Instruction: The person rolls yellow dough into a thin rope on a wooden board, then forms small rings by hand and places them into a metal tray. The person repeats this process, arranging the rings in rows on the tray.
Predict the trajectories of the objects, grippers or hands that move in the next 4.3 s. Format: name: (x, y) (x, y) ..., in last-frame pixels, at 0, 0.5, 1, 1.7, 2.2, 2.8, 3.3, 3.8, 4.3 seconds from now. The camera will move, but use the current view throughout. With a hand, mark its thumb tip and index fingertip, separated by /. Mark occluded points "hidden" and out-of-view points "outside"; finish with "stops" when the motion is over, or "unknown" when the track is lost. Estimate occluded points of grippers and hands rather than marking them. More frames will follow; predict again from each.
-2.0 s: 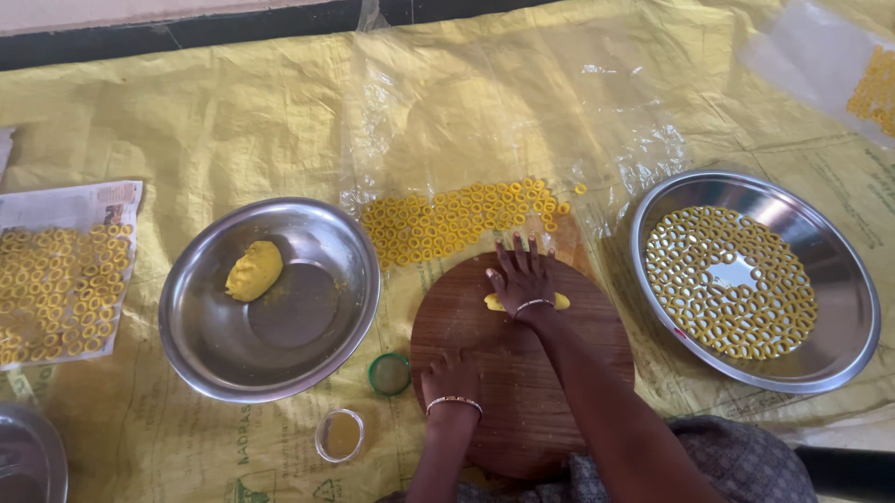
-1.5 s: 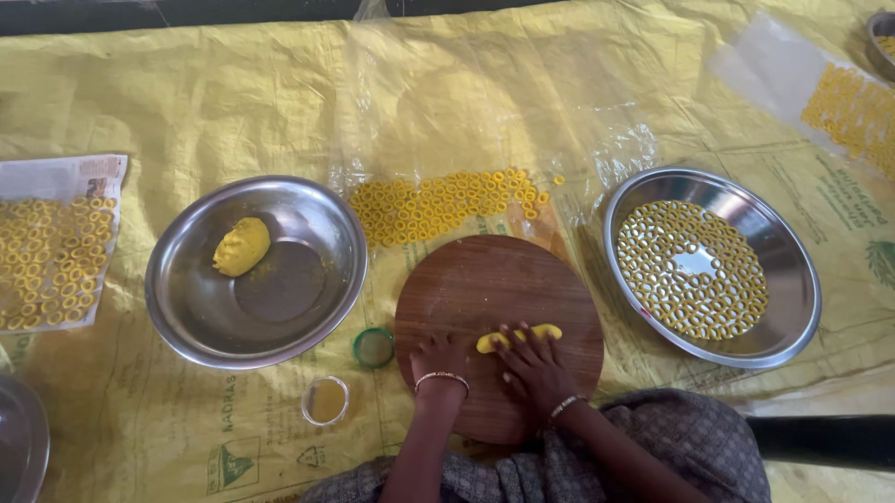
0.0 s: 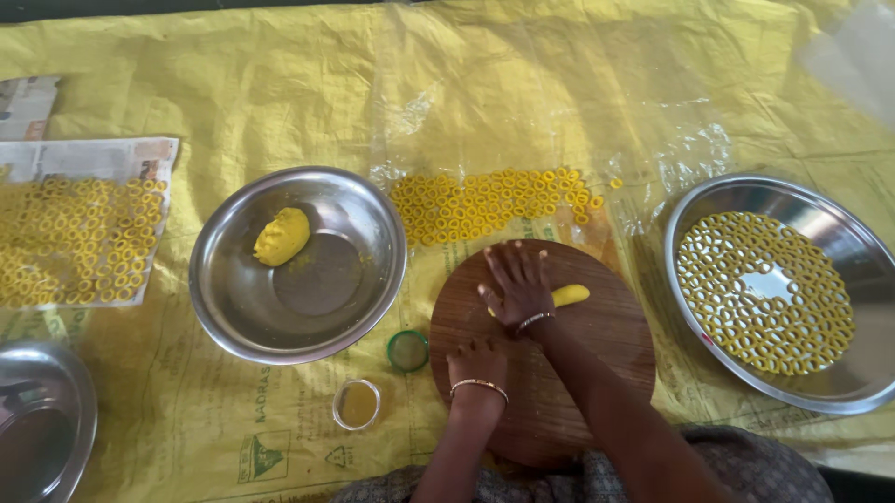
yellow dough rope: (557, 298) (564, 354) (564, 296) (556, 361) (536, 306) (563, 355) (548, 313) (569, 371) (552, 318)
left hand: (492, 363)/(486, 345) (479, 382)/(457, 341) (486, 387)/(458, 351) (474, 370)/(453, 343) (476, 392)/(448, 346) (464, 388)/(448, 339) (463, 384)/(444, 344) (471, 377)/(449, 351) (467, 376)/(444, 341)
right hand: (484, 288)/(492, 247) (531, 401)/(525, 357) (499, 286)/(499, 250) (563, 403)/(565, 358) (542, 289)/(554, 253) (575, 378)/(592, 334) (560, 296)/(576, 259) (602, 411)/(599, 363) (565, 313)/(575, 277)

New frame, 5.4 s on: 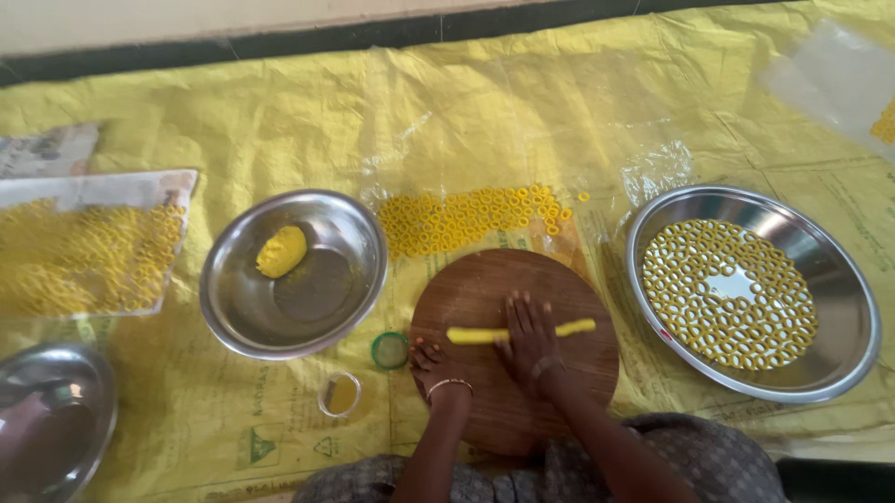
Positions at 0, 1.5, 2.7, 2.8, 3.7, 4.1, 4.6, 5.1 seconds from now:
yellow dough rope: (503, 335) (536, 360) (583, 329) (576, 338) (562, 348) (556, 336) (532, 335) (570, 313)
short yellow dough piece: hidden hidden (473, 362) (470, 363) (352, 284) stops
left hand: (458, 380)/(435, 347) (537, 370)/(528, 361) (466, 335)/(469, 333) (462, 335)/(465, 332) (462, 408)/(432, 355) (470, 409)/(437, 362) (465, 403)/(436, 365) (458, 395)/(440, 366)
right hand: (500, 341)/(513, 304) (543, 369)/(538, 354) (586, 335)/(583, 317) (580, 338)/(576, 321) (553, 372)/(569, 332) (553, 335)/(559, 298) (527, 339)/(536, 304) (506, 309)/(498, 277)

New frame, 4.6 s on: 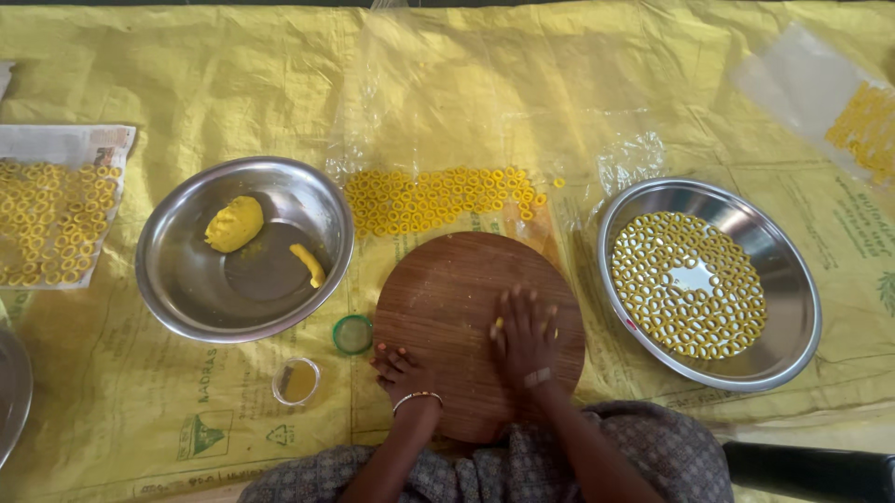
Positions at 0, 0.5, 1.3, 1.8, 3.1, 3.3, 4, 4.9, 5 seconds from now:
yellow dough rope: (501, 326) (541, 305) (517, 331) (515, 325) (514, 294) (515, 293) (519, 328) (519, 332) (519, 341)
left hand: (427, 391)/(400, 351) (420, 382)/(403, 353) (427, 383)/(408, 356) (426, 386)/(405, 356) (435, 394)/(404, 346) (434, 391)/(404, 347) (434, 392)/(405, 353) (438, 388)/(403, 348) (445, 385)/(403, 348)
right hand: (495, 330)/(508, 294) (476, 298)/(470, 264) (474, 347)/(468, 309) (454, 332)/(452, 298) (454, 328)/(452, 288) (449, 322)/(451, 282) (457, 365)/(453, 326) (455, 376)/(456, 334) (455, 387)/(457, 343)

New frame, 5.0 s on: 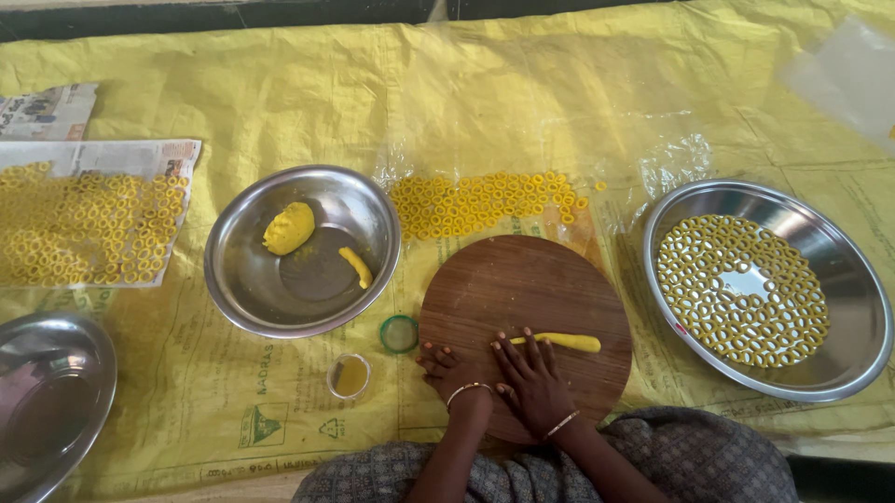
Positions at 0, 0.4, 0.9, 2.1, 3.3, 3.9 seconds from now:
yellow dough rope: (558, 340) (556, 330) (558, 337) (570, 332) (575, 334) (578, 330)
right hand: (495, 385)/(496, 342) (498, 372)/(499, 332) (504, 378)/(505, 336) (519, 365)/(522, 326) (531, 363)/(537, 325) (539, 356)/(544, 320)

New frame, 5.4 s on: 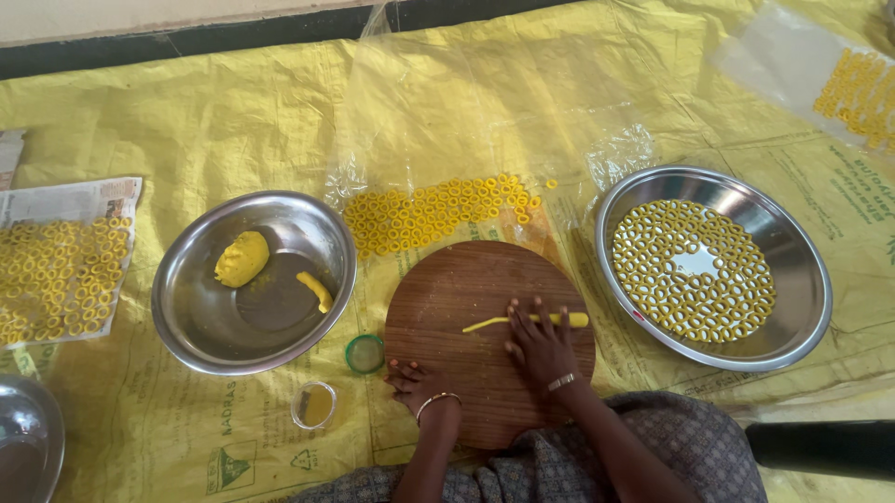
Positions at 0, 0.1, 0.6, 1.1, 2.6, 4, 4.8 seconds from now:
left hand: (441, 393)/(409, 361) (443, 393)/(410, 361) (438, 393)/(409, 363) (443, 398)/(410, 365) (436, 390)/(408, 362) (445, 400)/(409, 362) (463, 333)/(462, 324)
right hand: (508, 345)/(511, 309) (510, 364)/(515, 324) (514, 359)/(519, 321) (517, 345)/(524, 308) (531, 343)/(538, 308) (536, 365)/(547, 322) (541, 364)/(538, 340)

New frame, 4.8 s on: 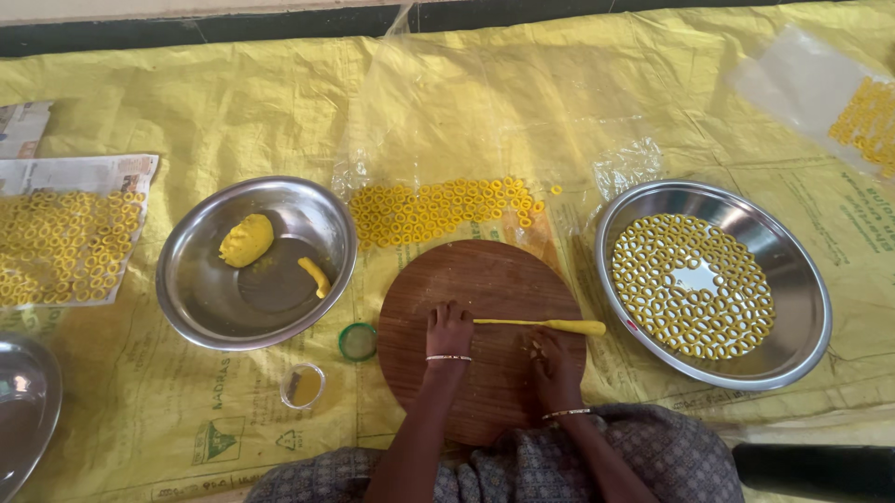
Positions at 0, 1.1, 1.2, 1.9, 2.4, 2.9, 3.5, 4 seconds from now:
yellow dough rope: (540, 323) (544, 322) (544, 322) (550, 320) (554, 322) (559, 322) (567, 323) (567, 326)
small yellow dough ring: hidden hidden hidden hidden (500, 340) (501, 341) (479, 336) (461, 332)
left hand: (461, 324)/(460, 316) (486, 327)/(485, 337) (490, 328)/(486, 333) (496, 323)/(496, 324) (497, 328)/(498, 326) (504, 327)/(502, 328) (488, 342)/(491, 327) (459, 331)/(461, 319)
right hand: (535, 361)/(534, 336) (499, 356)/(499, 350) (502, 357)/(502, 350) (519, 337)/(512, 327) (510, 338)/(506, 334) (506, 340)/(505, 328) (505, 346)/(501, 329) (495, 349)/(498, 340)

